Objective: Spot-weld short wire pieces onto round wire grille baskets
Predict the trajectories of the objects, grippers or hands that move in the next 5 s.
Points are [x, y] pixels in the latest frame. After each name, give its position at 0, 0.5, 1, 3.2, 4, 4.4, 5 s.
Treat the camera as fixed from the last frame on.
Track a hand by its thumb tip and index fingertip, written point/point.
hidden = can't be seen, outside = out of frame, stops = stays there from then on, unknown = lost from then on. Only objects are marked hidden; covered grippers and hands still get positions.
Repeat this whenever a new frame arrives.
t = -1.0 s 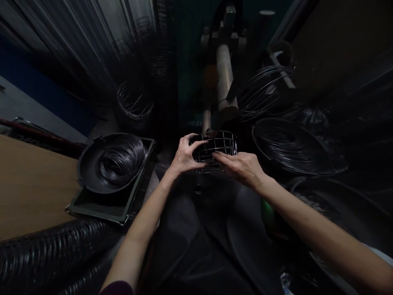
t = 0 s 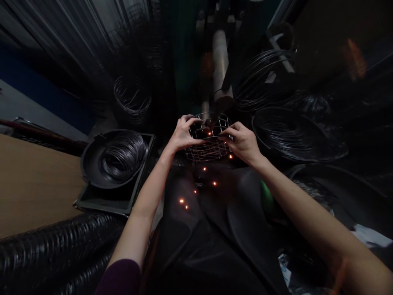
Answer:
round wire grille basket: [208, 137] [205, 133] [203, 145] [224, 164] [221, 167] stops
short wire piece: hidden hidden hidden hidden hidden [274, 193] [225, 174]
left hand: [203, 142]/[201, 122] [196, 146]/[184, 117] [195, 156]/[186, 133] [216, 182]/[218, 162] [207, 179]/[212, 155] [207, 177]/[211, 154] [208, 180]/[216, 163]
right hand: [220, 135]/[219, 134] [256, 149]/[243, 155] [242, 188]/[237, 179] [297, 201]/[299, 200] [314, 201]/[315, 204] [271, 195]/[277, 184] [227, 178]/[223, 174]

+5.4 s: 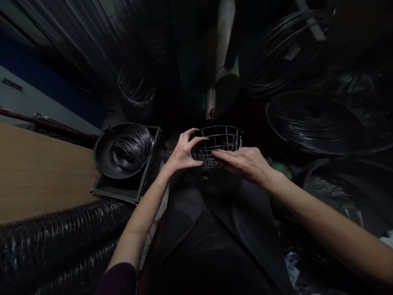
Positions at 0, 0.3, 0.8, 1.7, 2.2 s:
round wire grille basket: [217, 147] [217, 139] [216, 133] [211, 129] [209, 124]
short wire piece: [212, 152] [214, 144] [216, 136] hidden hidden
left hand: [201, 162]/[206, 139] [203, 155]/[207, 132] [203, 147]/[207, 125] [201, 134]/[203, 112] [199, 124]/[201, 103]
right hand: [221, 159]/[211, 152] [222, 152]/[212, 145] [224, 143]/[214, 137] [222, 127]/[225, 124] [221, 117]/[225, 115]

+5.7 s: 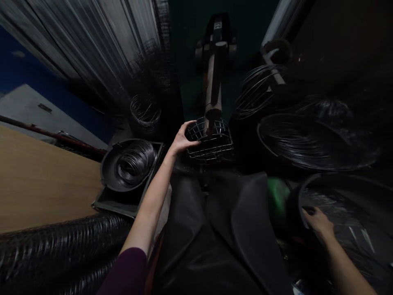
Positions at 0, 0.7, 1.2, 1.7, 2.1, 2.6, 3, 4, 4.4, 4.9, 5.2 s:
round wire grille basket: [209, 140] [208, 141] [201, 153] [204, 159] [214, 157] [213, 149] [211, 150] [208, 145] [208, 140] [201, 140] [199, 153]
short wire piece: hidden hidden hidden [206, 160] [211, 161] [211, 153] [211, 152] hidden hidden hidden hidden
left hand: [200, 143]/[195, 122] [194, 156]/[179, 135] [194, 162]/[182, 140] [197, 170]/[195, 156] [207, 168]/[204, 152] [208, 160]/[206, 142] [206, 158]/[205, 140] [206, 145]/[200, 129] [205, 139]/[200, 120] [192, 152]/[181, 131] [190, 164]/[189, 149]

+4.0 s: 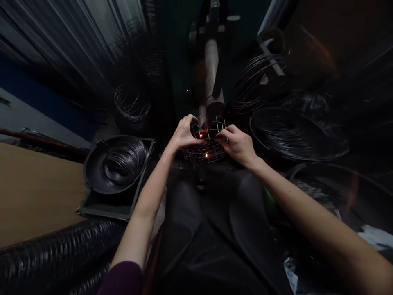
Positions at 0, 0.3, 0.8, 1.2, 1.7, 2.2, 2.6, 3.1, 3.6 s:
round wire grille basket: [206, 141] [206, 136] [197, 136] [197, 150] [204, 154] [209, 150] [208, 147] [208, 147] [205, 141]
short wire piece: hidden hidden hidden [213, 165] [200, 160] [208, 154] [209, 149] [209, 143] hidden
left hand: [203, 141]/[197, 125] [202, 134]/[195, 115] [188, 149]/[175, 127] [187, 163]/[185, 146] [194, 167]/[193, 152] [204, 161]/[202, 146] [203, 156]/[200, 140] [204, 153]/[200, 135] [203, 142]/[197, 127]
right hand: [217, 138]/[217, 136] [225, 129]/[224, 128] [245, 198]/[244, 200] [218, 175]/[215, 169] [206, 168]/[202, 162] [217, 160]/[211, 158] [217, 155]/[209, 152] [217, 150]/[210, 146] [215, 136]/[216, 134]

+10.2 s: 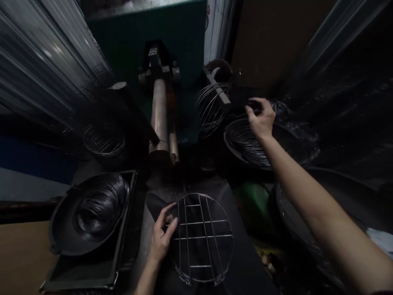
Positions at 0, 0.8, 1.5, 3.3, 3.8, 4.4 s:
flat round wire grille: [201, 238] [189, 271] [202, 238] hidden hidden [202, 247]
large wire ring: [236, 115] [229, 218] [204, 235] hidden hidden [201, 254]
large wire ring: hidden hidden hidden hidden [281, 142] [202, 257]
left hand: [176, 217]/[175, 204] [165, 232]/[175, 203] [167, 222]/[170, 211] unknown
right hand: [249, 108]/[249, 100] [211, 179]/[207, 169] [212, 203]/[206, 194] unknown

